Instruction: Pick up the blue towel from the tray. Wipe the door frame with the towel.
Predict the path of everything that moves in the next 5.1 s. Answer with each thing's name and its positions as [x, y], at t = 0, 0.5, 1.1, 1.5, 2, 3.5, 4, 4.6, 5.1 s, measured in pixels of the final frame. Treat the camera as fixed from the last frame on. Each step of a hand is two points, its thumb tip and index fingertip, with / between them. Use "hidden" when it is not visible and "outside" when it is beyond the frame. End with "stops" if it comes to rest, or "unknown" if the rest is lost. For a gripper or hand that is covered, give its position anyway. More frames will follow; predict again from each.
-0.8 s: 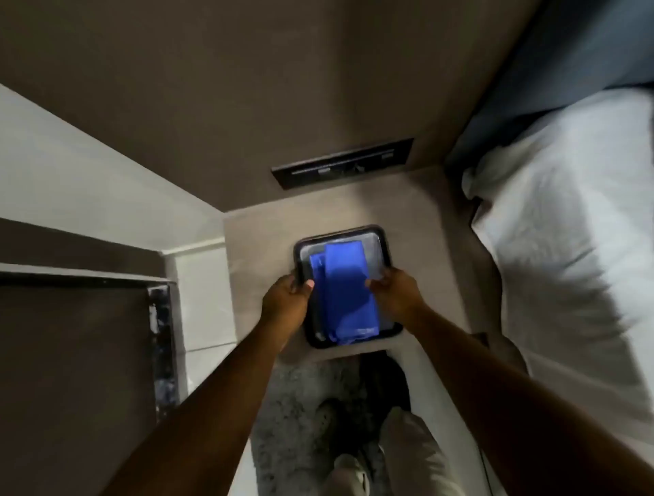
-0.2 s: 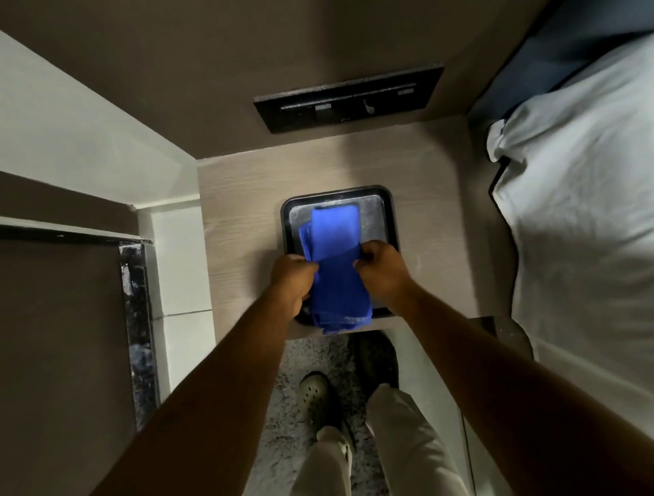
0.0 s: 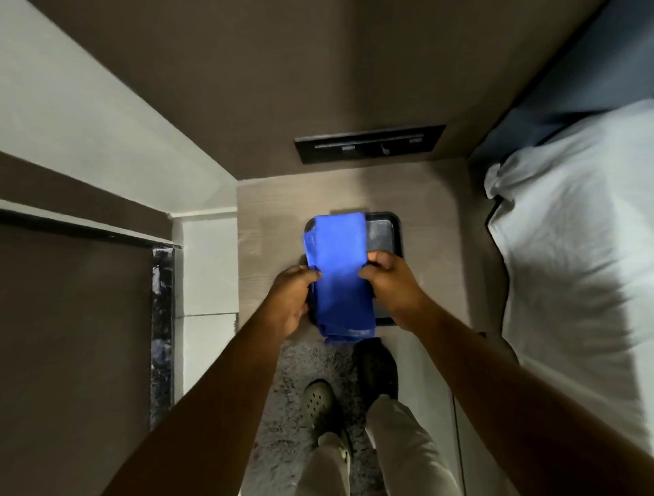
folded blue towel: [340, 276] [6, 400] hidden hidden hidden hidden hidden hidden hidden
left hand: [321, 277]/[323, 275] outside unknown
right hand: [363, 275]/[357, 279] [102, 344]/[31, 343] unknown

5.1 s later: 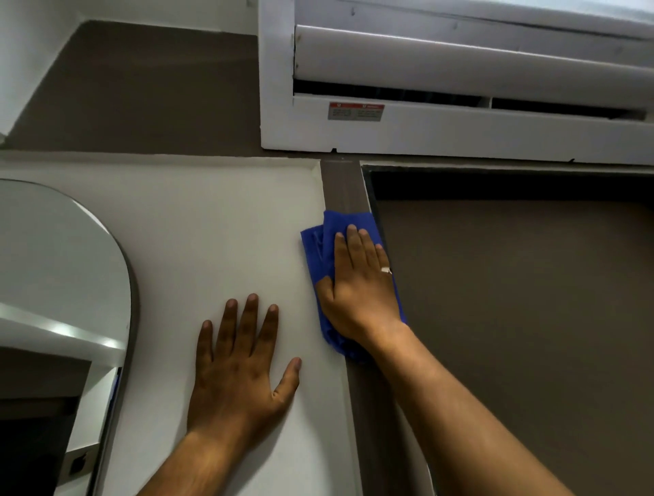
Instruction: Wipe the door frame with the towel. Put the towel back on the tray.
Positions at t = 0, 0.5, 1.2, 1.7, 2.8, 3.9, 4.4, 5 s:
folded blue towel: [349, 281] [339, 239] [346, 220] [350, 270] [394, 482] outside hidden hidden
left hand: [295, 361]/[268, 303] [300, 346]/[269, 286] [300, 337]/[253, 274] [298, 342]/[253, 284] outside/[260, 437] outside unknown
right hand: [326, 276]/[342, 231] [314, 230]/[329, 192] [327, 211]/[343, 178] [328, 264]/[343, 219] [371, 481]/[379, 406] outside unknown

